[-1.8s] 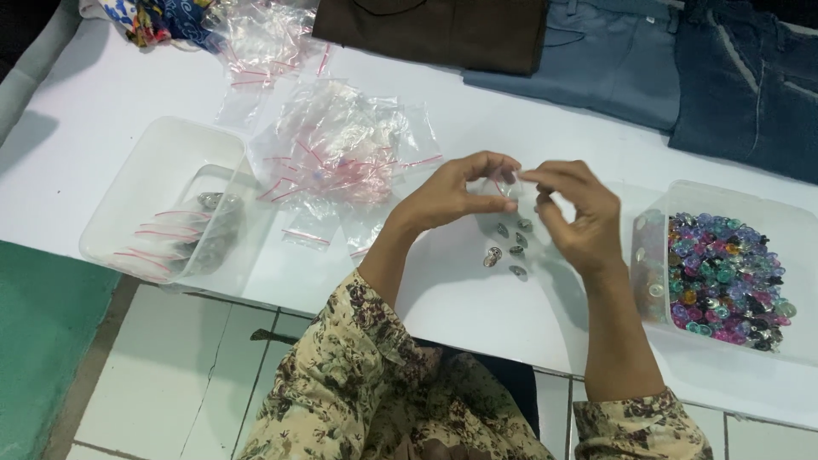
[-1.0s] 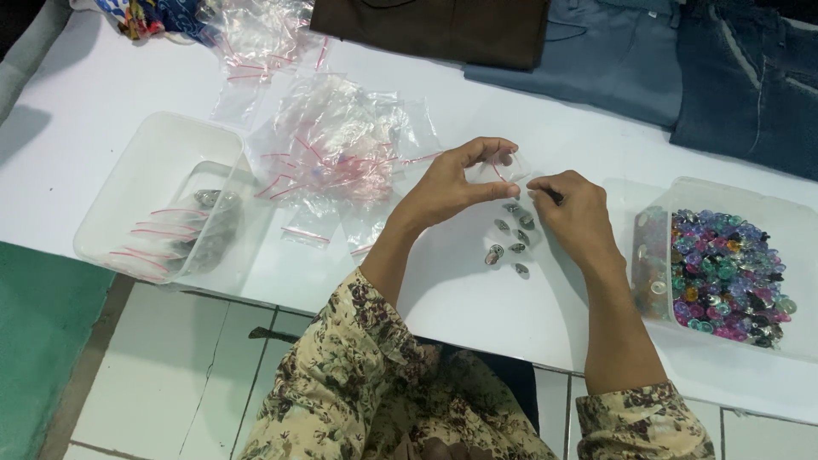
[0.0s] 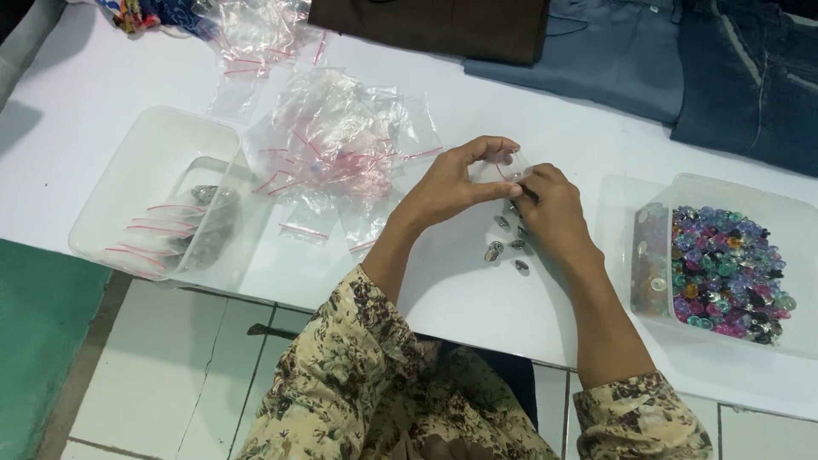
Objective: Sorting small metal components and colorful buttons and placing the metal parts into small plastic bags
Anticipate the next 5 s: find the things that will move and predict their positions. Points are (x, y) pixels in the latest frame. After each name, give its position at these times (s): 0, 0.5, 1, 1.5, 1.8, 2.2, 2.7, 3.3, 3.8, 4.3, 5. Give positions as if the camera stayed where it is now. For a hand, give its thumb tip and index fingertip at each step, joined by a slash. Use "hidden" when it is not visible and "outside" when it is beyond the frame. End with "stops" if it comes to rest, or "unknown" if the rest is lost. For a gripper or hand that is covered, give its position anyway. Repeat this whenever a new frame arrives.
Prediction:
small clear zip bag with red seal: (492, 172) (495, 180) (492, 174) (494, 175) (496, 178) (481, 151) (495, 170) (492, 161) (494, 160) (503, 180) (485, 155)
silver metal button: (527, 218) (527, 218) (527, 218) (527, 218) (527, 218) (527, 218) (536, 194) (535, 182) hidden hidden hidden
silver metal button: (502, 222) (502, 222) (502, 222) (502, 222) (502, 222) (502, 222) (502, 222) (502, 222) (505, 221) (531, 176) hidden
left hand: (520, 196)/(517, 147) (519, 204)/(515, 157) (518, 198)/(513, 152) (519, 200)/(515, 153) (519, 204)/(517, 157) (502, 175)/(495, 125) (518, 194)/(515, 147) (518, 184)/(513, 134) (523, 187)/(515, 132) (526, 208)/(524, 158) (511, 182)/(504, 128)
right hand: (515, 191)/(514, 189) (532, 165)/(531, 152) (518, 198)/(516, 186) (527, 185)/(526, 179) (532, 171)/(528, 161) (535, 210)/(530, 199) (536, 191)/(535, 186) (534, 188)/(534, 178) (507, 221)/(506, 214) (531, 175)/(530, 163) (515, 236)/(506, 228)

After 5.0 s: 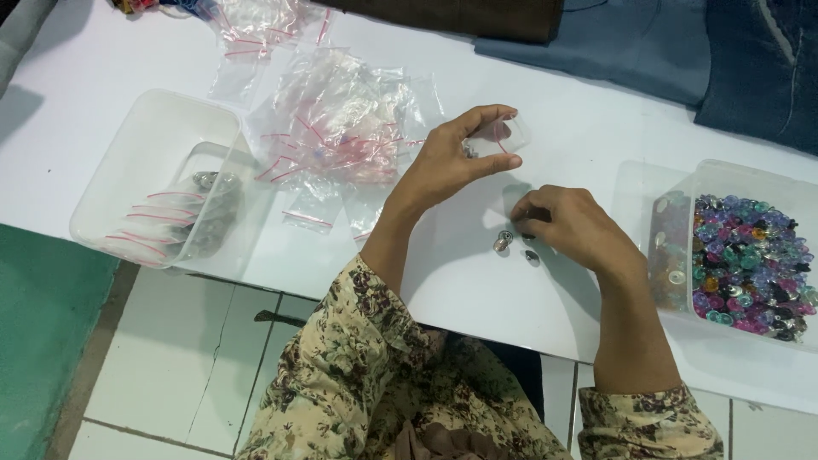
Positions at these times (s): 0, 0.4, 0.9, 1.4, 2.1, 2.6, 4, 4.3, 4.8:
small clear zip bag with red seal: (493, 139) (507, 161) (513, 169) (501, 151) (518, 178) (514, 170) (502, 153) (518, 175) (519, 179)
silver metal button: (521, 222) (539, 195) (556, 165) hidden hidden hidden hidden hidden hidden
silver metal button: (527, 235) (527, 235) (527, 235) (526, 239) (545, 168) hidden hidden hidden hidden
silver metal button: (532, 257) (532, 257) (532, 257) (527, 251) (551, 177) (555, 174) hidden hidden hidden
silver metal button: (502, 240) (502, 240) (502, 240) (502, 240) (502, 240) (502, 240) (535, 205) (558, 176) (550, 174)
left hand: (520, 168)/(514, 111) (531, 191)/(530, 136) (535, 201)/(539, 146) (524, 176)/(522, 126) (541, 205)/(547, 158) (538, 197)/(542, 150) (523, 182)/(523, 128) (538, 204)/(544, 157) (539, 205)/(547, 163)
right hand: (523, 225)/(514, 216) (541, 200)/(535, 194) (559, 166)/(559, 161) (526, 252)/(522, 242) (551, 185)/(548, 166) (558, 174)/(554, 168) (536, 211)/(525, 200) (560, 172)/(557, 166) (550, 174)/(545, 158)

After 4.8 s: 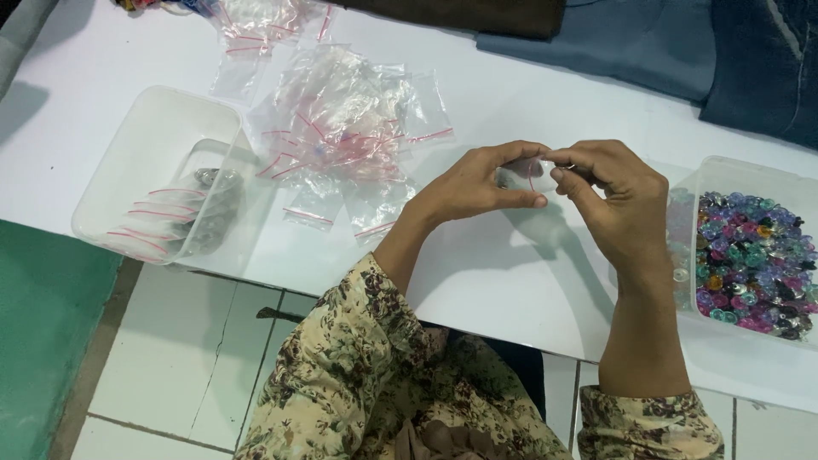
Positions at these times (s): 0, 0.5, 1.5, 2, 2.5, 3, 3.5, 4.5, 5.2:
small clear zip bag with red seal: (523, 175) (521, 160) (565, 142) (563, 135) (558, 145) (561, 156) (568, 149) (553, 145) (559, 139)
left hand: (543, 201)/(552, 159) (519, 127)/(556, 133) (548, 174)/(547, 146) (533, 156)/(540, 123) (537, 154)/(535, 151) (541, 158)/(542, 153) (545, 172)/(545, 158) (548, 156)/(543, 153) (540, 151)/(543, 141)
right hand: (555, 170)/(549, 154) (549, 176)/(554, 143) (546, 159)/(549, 160) (530, 173)/(541, 157) (533, 176)/(541, 162) (539, 172)/(547, 166) (549, 148)/(550, 152) (541, 162)/(552, 163) (548, 156)/(556, 154)

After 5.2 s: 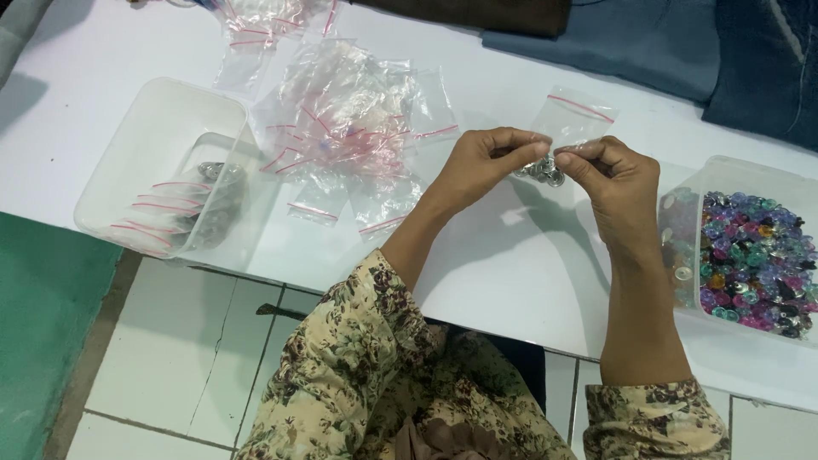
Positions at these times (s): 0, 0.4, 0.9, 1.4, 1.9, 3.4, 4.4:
small clear zip bag with red seal: (565, 137) (566, 145) (567, 154) (568, 162) (552, 158) (277, 128) (191, 180)
left hand: (546, 149)/(549, 139) (550, 156)/(553, 151) (556, 170)/(555, 169) (557, 170)/(556, 157) (545, 150)/(547, 152) (158, 217)/(209, 177) (193, 209)/(198, 193)
right hand: (554, 154)/(561, 152) (563, 147)/(564, 152) (566, 141)/(568, 142) (550, 153)/(560, 156) (564, 155)/(567, 148) (280, 129)/(288, 125) (189, 169)/(200, 157)

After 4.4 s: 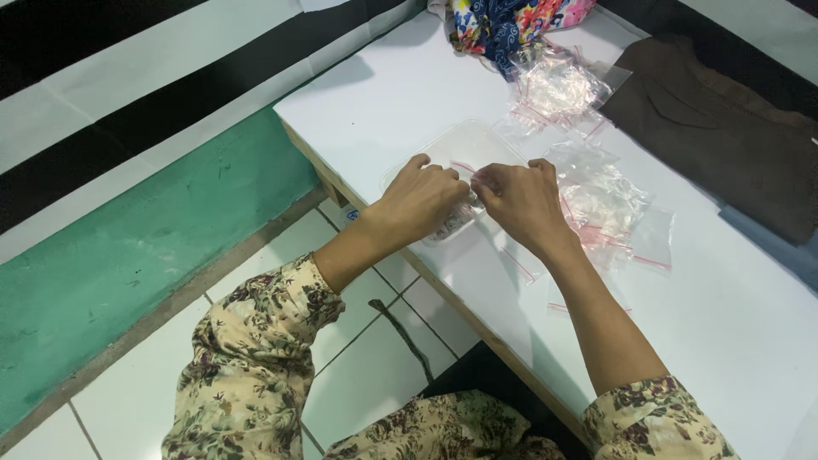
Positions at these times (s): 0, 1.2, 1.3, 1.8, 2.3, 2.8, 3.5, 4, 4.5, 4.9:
left hand: (446, 210)/(457, 202) outside outside outside outside outside outside outside outside outside
right hand: (476, 186)/(479, 180) outside outside outside outside outside outside outside outside outside

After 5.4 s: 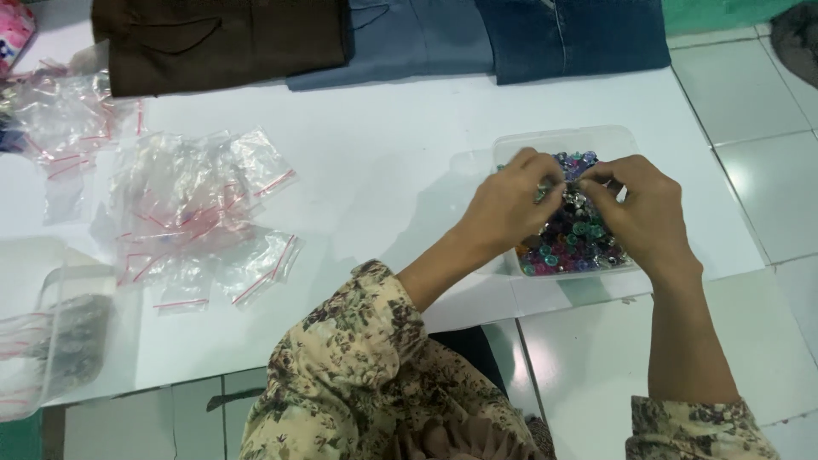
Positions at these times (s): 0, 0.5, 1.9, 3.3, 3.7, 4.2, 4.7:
silver metal button: (543, 192) (379, 224) (376, 209) stops
silver metal button: (579, 188) (395, 230) (388, 218) stops
left hand: (561, 188)/(559, 183) (373, 227)/(371, 224) (529, 167)/(531, 174) (369, 236)/(369, 229) (368, 237)/(368, 223) (501, 207)/(511, 208) (516, 193)/(531, 198)
right hand: (584, 184)/(584, 177) (403, 224)/(400, 220) (540, 234)/(538, 227) (398, 235)/(395, 230) (400, 235)/(392, 222) (565, 231)/(562, 215) (581, 221)/(570, 214)

